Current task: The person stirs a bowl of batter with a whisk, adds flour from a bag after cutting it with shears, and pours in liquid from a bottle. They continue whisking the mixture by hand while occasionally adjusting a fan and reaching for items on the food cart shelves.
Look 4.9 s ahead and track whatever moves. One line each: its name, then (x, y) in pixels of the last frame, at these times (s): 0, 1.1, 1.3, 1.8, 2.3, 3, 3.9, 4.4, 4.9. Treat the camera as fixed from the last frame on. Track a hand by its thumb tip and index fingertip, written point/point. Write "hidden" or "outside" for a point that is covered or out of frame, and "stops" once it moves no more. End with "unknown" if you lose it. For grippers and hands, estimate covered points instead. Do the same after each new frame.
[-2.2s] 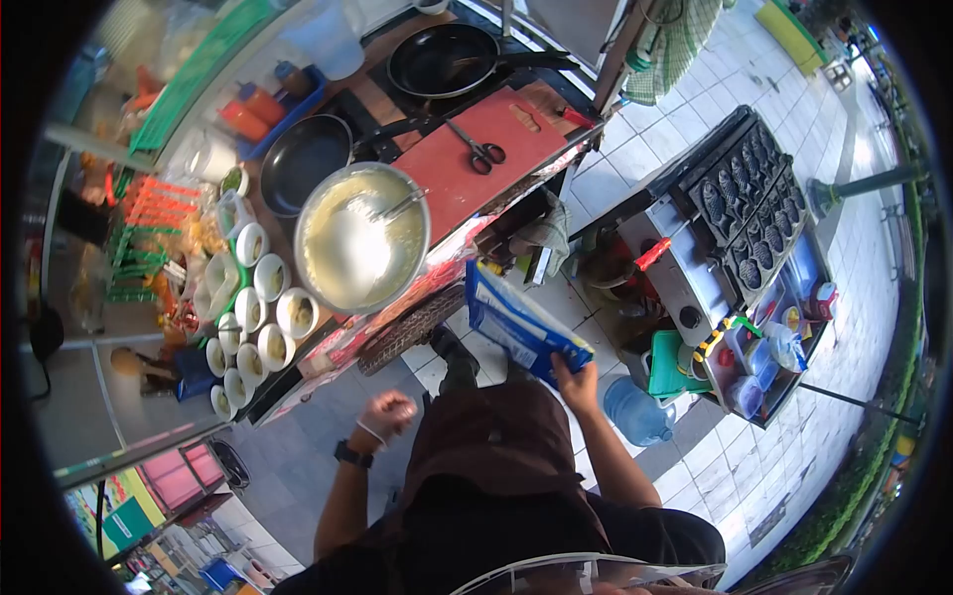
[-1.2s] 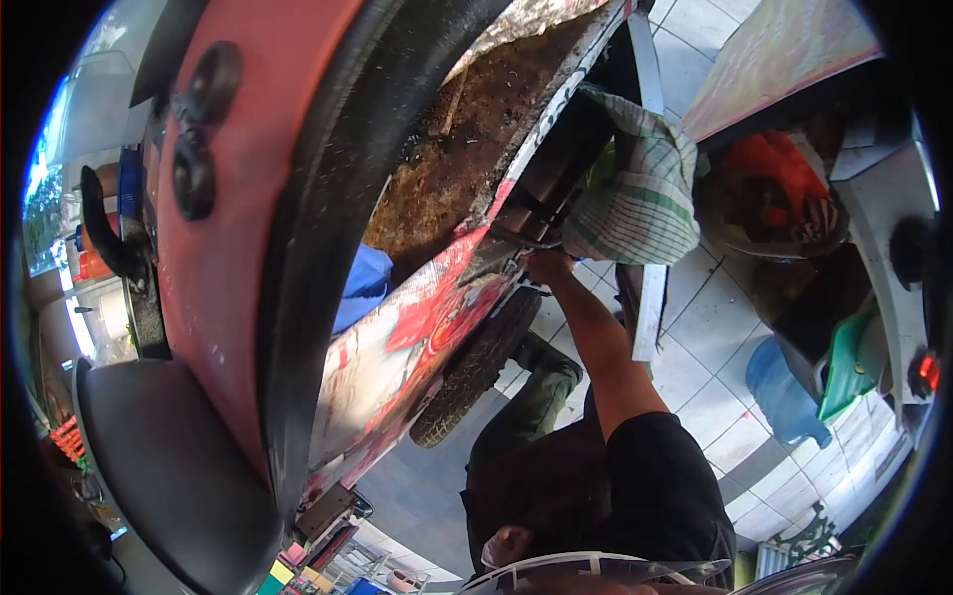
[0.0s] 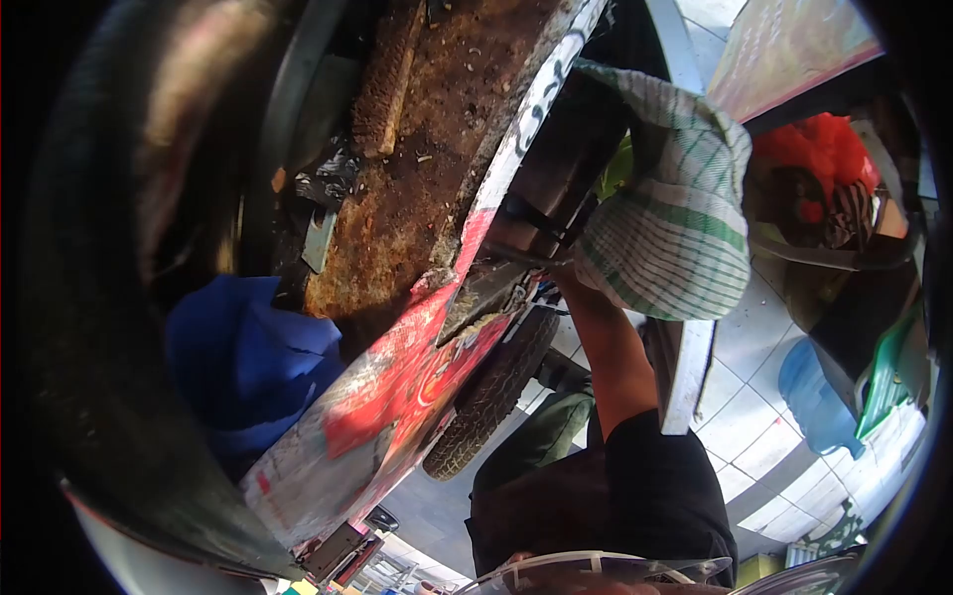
green-striped checked cloth: (669, 219) (631, 235) (612, 568) hidden outside outside (689, 298) (619, 276) hidden
left hand: (526, 542)/(523, 543) outside outside unknown
right hand: (560, 258)/(561, 234) (691, 256)/(710, 231) unknown

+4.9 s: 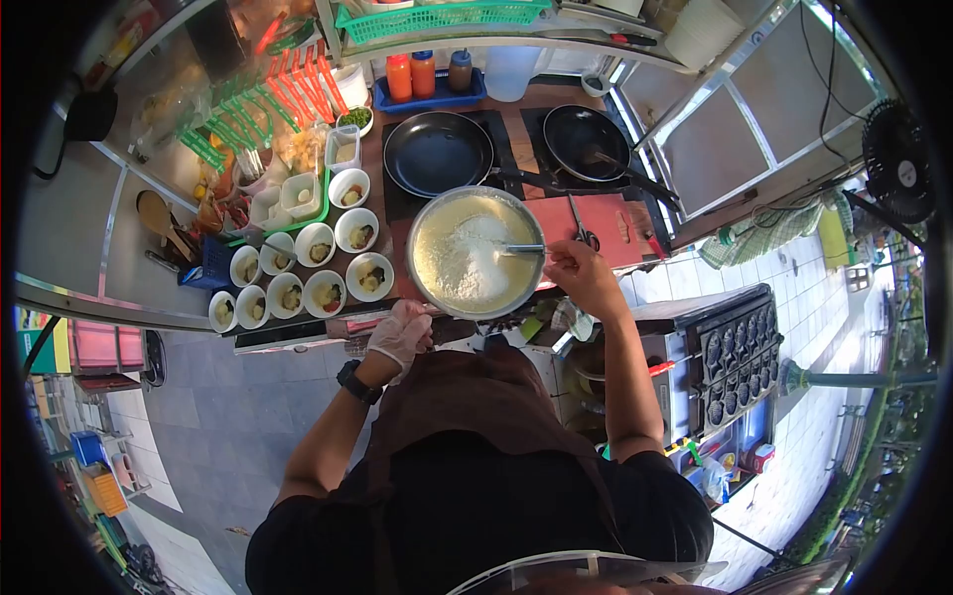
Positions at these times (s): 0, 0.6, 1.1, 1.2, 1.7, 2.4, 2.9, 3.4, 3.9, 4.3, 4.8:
metal whisk: (517, 248) (487, 244) (483, 236) (508, 244) (501, 249) (483, 241) (473, 235) (489, 246) (494, 241) (498, 257) (491, 251)
left hand: (425, 318)/(426, 316) (416, 268)/(411, 262) (423, 280)/(423, 278) (425, 285)/(426, 285) (426, 287)/(425, 293) (425, 289)/(422, 290) (418, 268)/(400, 234) stops
right hand: (551, 267)/(554, 249) (497, 223)/(506, 224) (497, 199)/(487, 217) (511, 189)/(499, 208) (506, 187)/(495, 201) (489, 196)/(480, 211) (496, 198)/(485, 215) (505, 200)/(491, 215) (503, 194)/(490, 212) (502, 195)/(490, 213) (495, 198)/(484, 217)

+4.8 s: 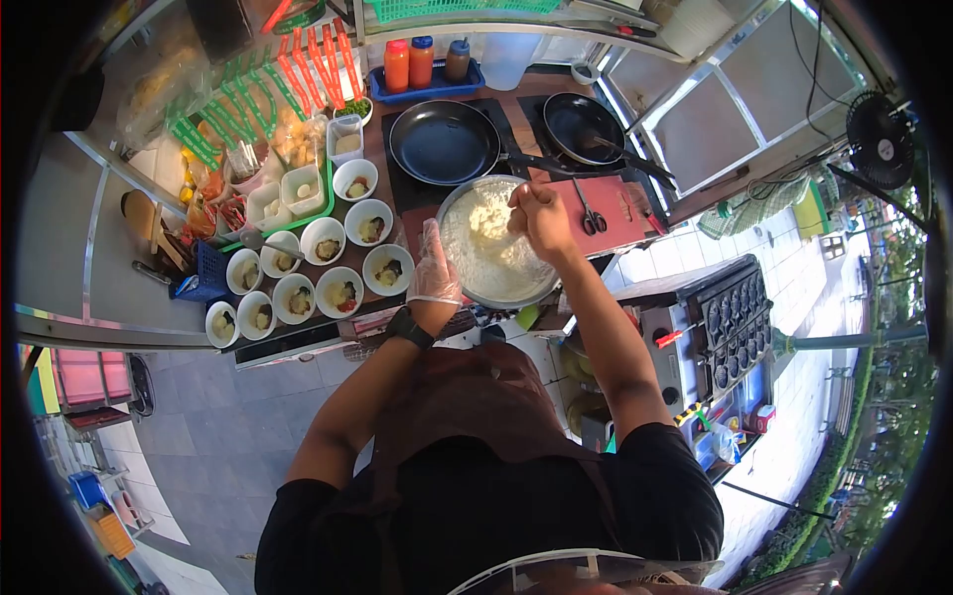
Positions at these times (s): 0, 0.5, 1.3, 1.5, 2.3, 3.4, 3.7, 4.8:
metal whisk: (515, 234) (511, 230) (508, 223) (510, 224) (514, 227) (536, 222) (505, 212) (519, 221)
right hand: (526, 180)/(516, 198) (527, 177)/(517, 196) (515, 163)/(506, 184) (527, 169)/(517, 189) (526, 174)/(516, 194) (568, 136)/(554, 160) (532, 135)/(518, 159) (531, 166)/(522, 186)

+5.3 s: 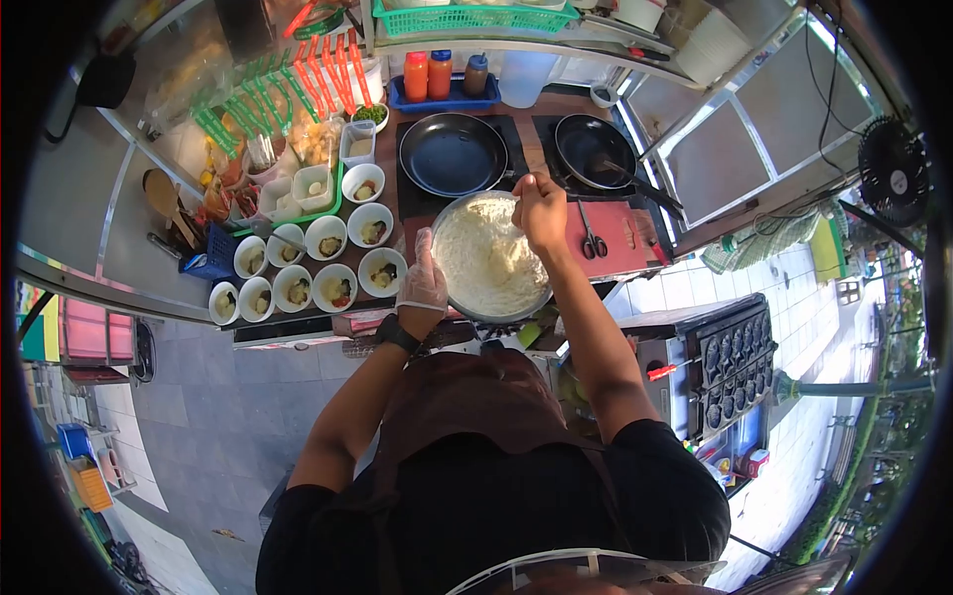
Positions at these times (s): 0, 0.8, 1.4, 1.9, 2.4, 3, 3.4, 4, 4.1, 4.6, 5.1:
metal whisk: (517, 245) (478, 245) (510, 242) (485, 220) (523, 253) (483, 250) (510, 227) (530, 242) (532, 224) (480, 243) (526, 241)
right hand: (517, 183)/(509, 205) (485, 194)/(479, 214) (524, 183)/(515, 205) (510, 136)/(498, 162) (531, 171)/(521, 192) (486, 211)/(481, 231) (527, 134)/(515, 160) (537, 157)/(530, 181) (547, 133)/(537, 157) (481, 202)/(475, 224) (528, 179)/(517, 193)

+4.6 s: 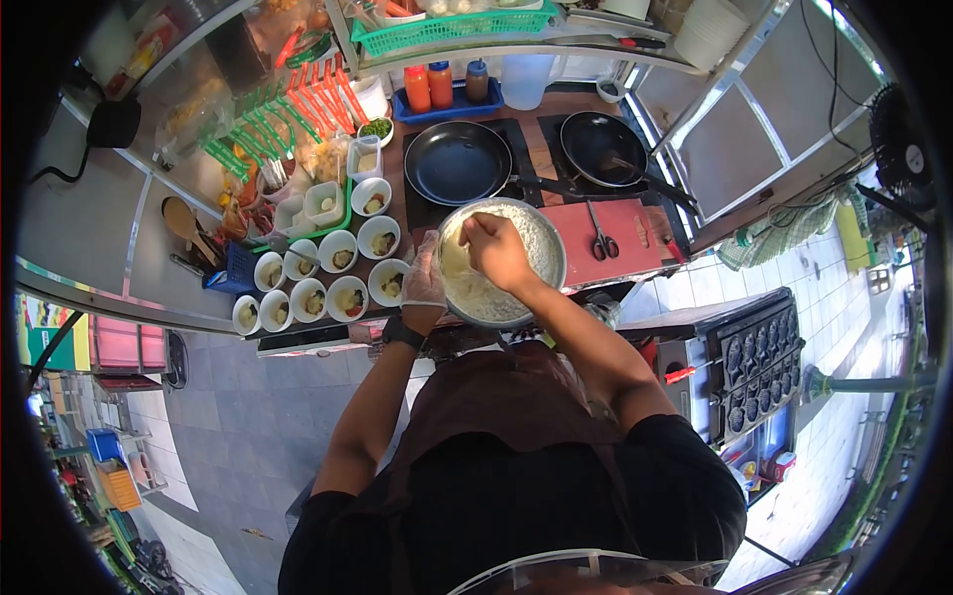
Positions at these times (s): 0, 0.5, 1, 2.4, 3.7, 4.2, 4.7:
metal whisk: (474, 253) (523, 248) (516, 253) (500, 249) (507, 262) stops
right hand: (472, 212)/(468, 234) (521, 184)/(511, 200) (507, 190)/(502, 211) (513, 195)/(507, 213) (525, 196)/(517, 212) (526, 198)/(516, 211) (512, 198)/(507, 214)

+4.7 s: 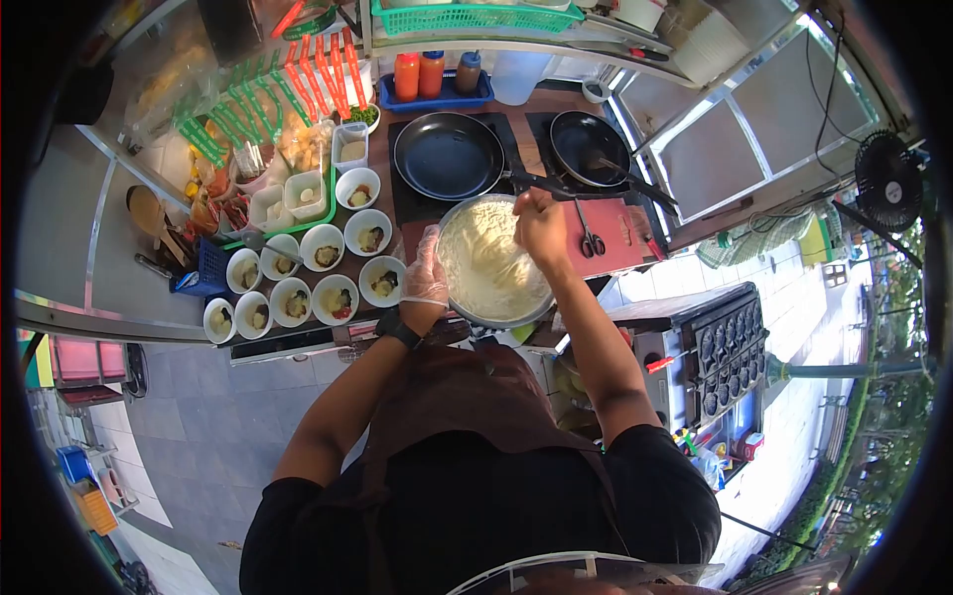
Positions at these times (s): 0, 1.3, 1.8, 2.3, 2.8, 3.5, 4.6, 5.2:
metal whisk: (520, 259) (531, 247) (531, 259) (516, 247) (527, 232) (518, 243) (503, 254) (535, 261)
left hand: (438, 257)/(433, 227) (437, 258)/(434, 229) (438, 255)/(436, 227) (438, 255)/(437, 228) (436, 255)/(434, 229) (435, 255)/(436, 229) (441, 264)/(434, 238) (451, 290)/(441, 273)
right hand: (522, 197)/(517, 213) (548, 185)/(538, 200) (540, 184)/(532, 203) (522, 199)/(519, 217) (554, 160)/(543, 184) (531, 196)/(526, 213) (512, 205)/(508, 219) (547, 196)/(543, 212)

